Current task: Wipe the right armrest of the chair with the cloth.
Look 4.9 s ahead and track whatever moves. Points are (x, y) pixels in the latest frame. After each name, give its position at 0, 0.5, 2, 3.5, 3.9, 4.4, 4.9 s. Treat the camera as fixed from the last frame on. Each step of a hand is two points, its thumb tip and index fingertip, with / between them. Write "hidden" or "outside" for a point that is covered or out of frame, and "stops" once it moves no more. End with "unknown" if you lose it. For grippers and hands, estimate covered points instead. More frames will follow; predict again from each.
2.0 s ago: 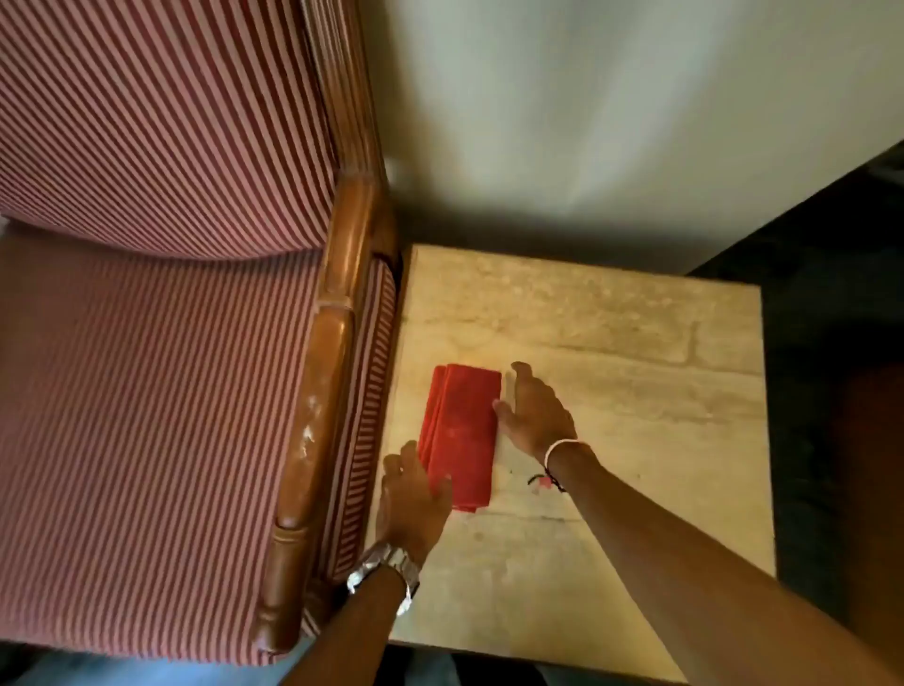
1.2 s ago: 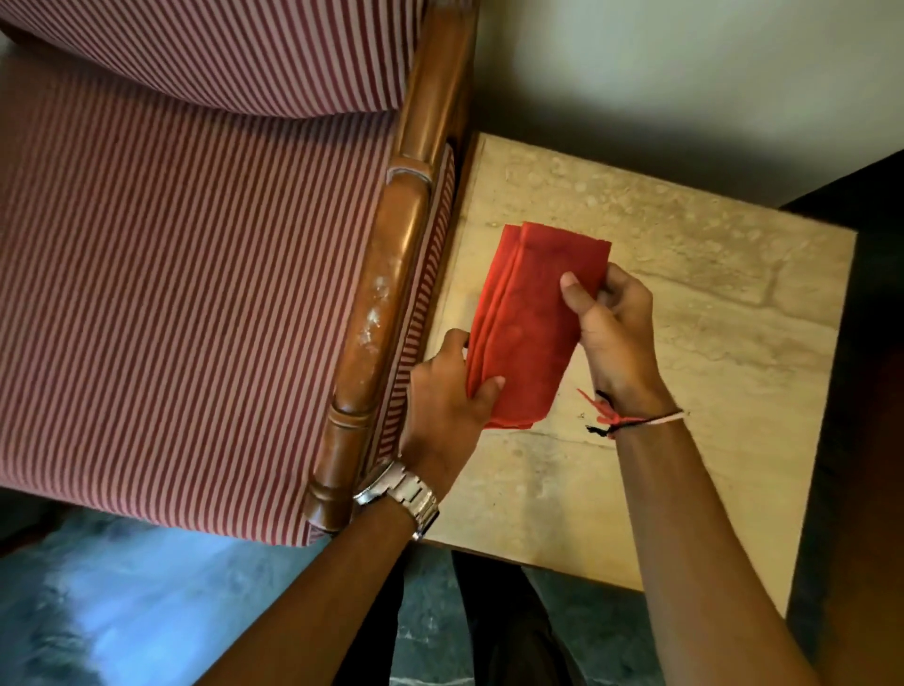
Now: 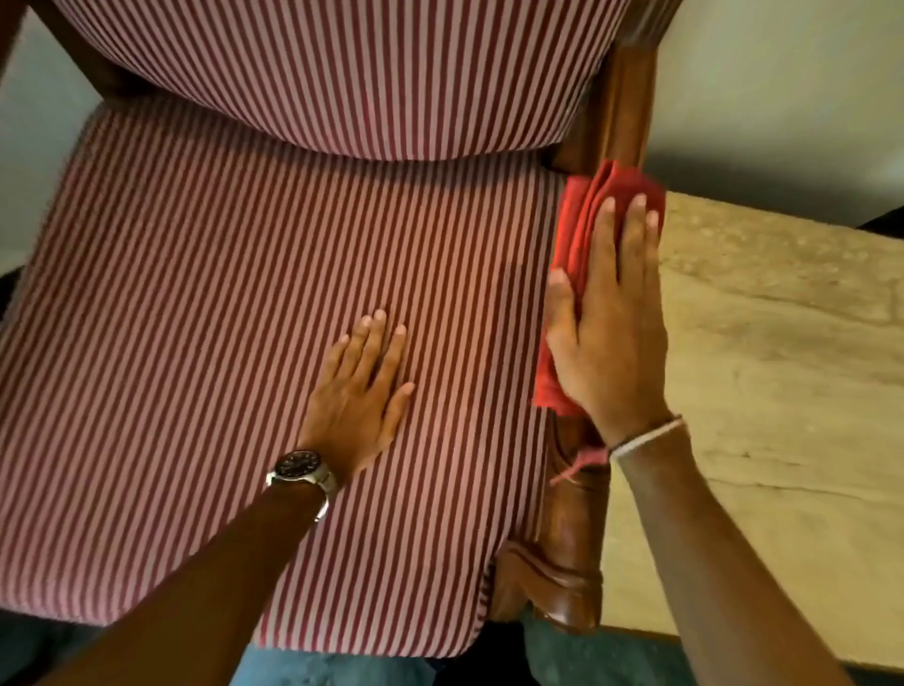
folded red cloth: (593, 287) (598, 232) (589, 352) (595, 288) (597, 264) (591, 342) (589, 359)
right hand: (561, 271)/(616, 207) (571, 236)/(617, 161) (540, 356)/(594, 280) (525, 294)/(610, 227) (548, 267)/(599, 203) (557, 348)/(589, 272) (549, 363)/(584, 289)

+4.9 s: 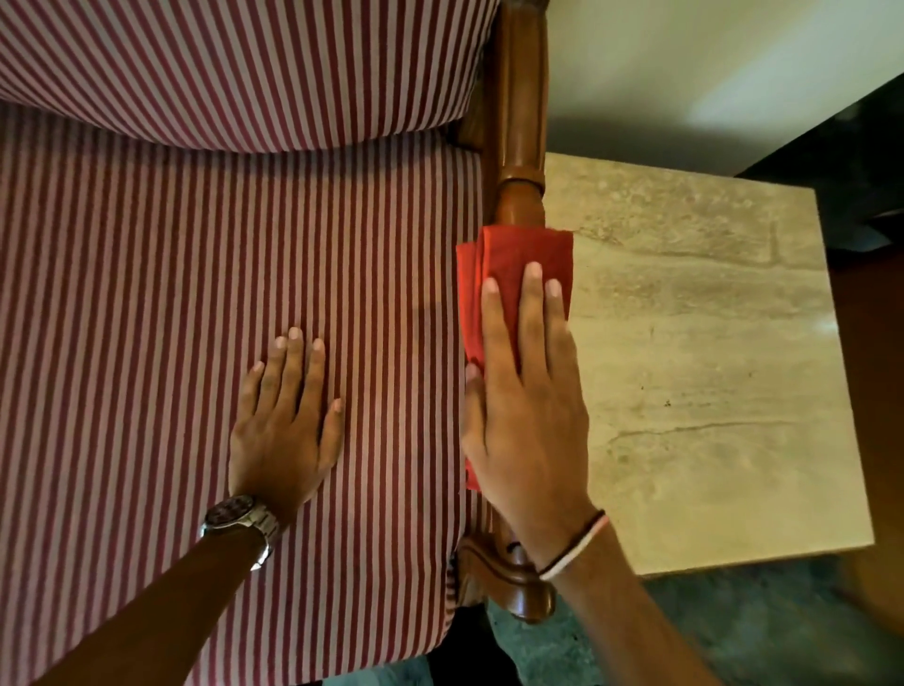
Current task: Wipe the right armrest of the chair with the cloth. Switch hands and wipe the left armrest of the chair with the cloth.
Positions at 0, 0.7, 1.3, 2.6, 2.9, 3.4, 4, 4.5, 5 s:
folded red cloth: (514, 356) (529, 355) outside outside outside outside outside outside outside
left hand: (332, 400)/(306, 348) (536, 346)/(487, 353) outside outside outside outside outside outside outside
right hand: (476, 363)/(501, 284) (571, 273)/(560, 288) (32, 166)/(51, 185) (51, 390)/(78, 324) stops

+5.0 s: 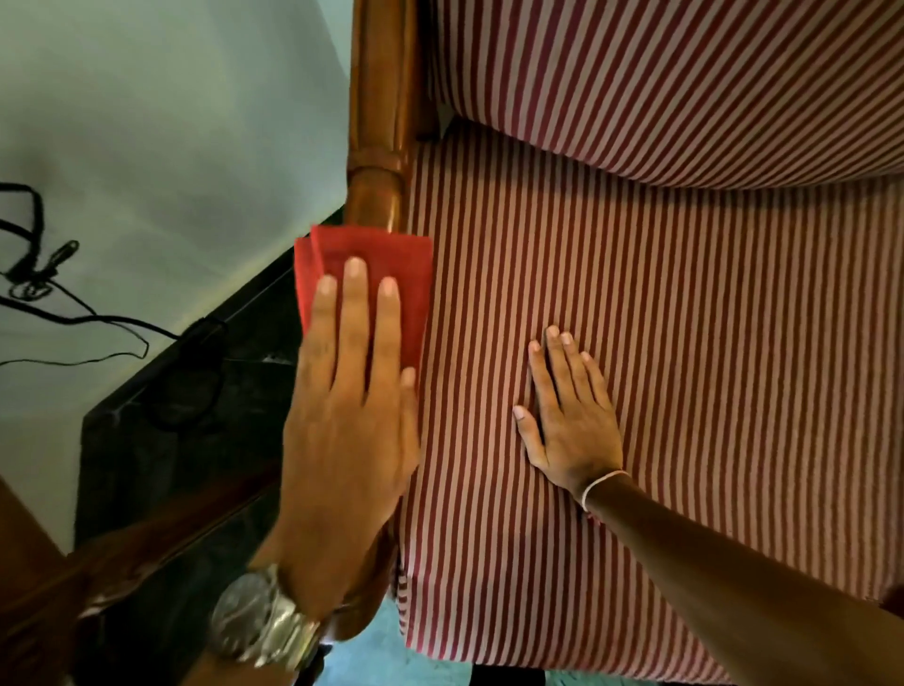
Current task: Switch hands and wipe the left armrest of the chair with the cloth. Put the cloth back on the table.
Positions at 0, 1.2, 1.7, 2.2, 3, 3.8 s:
folded red cloth: (363, 365) (365, 375) (370, 369) (732, 391) outside outside
left hand: (408, 366)/(380, 288) (413, 372)/(367, 279) (371, 431)/(319, 406) (749, 479)/(693, 454) outside outside
right hand: (521, 398)/(542, 342) (506, 355)/(503, 333) (401, 338)/(410, 290) (780, 342)/(788, 271) outside outside

